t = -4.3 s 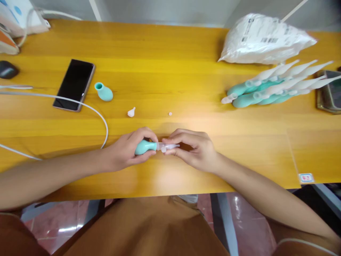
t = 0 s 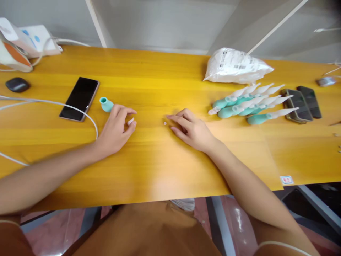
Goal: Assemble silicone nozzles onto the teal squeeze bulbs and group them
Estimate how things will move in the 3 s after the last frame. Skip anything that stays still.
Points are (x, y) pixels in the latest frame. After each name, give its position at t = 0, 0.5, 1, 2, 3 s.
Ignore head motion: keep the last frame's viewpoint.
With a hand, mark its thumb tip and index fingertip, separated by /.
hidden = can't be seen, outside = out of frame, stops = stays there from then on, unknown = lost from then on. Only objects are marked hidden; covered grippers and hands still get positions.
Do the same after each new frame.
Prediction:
white silicone nozzle: (131, 122) (139, 126) (148, 139) (155, 154) (154, 151)
tiny pale round valve: (165, 124) (167, 125) (168, 132) hidden hidden
left hand: (133, 121)/(135, 115) (133, 129)/(142, 123) (148, 141)/(149, 138) (155, 158)/(155, 149) (154, 154)/(151, 151)
right hand: (173, 128)/(166, 119) (170, 129)/(166, 128) (170, 134)/(169, 135) (160, 157)/(155, 154) (164, 155)/(155, 146)

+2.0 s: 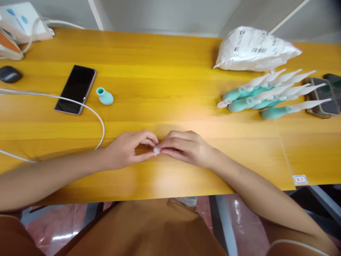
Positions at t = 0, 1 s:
right hand: (162, 154)/(157, 151) (166, 152)/(157, 142)

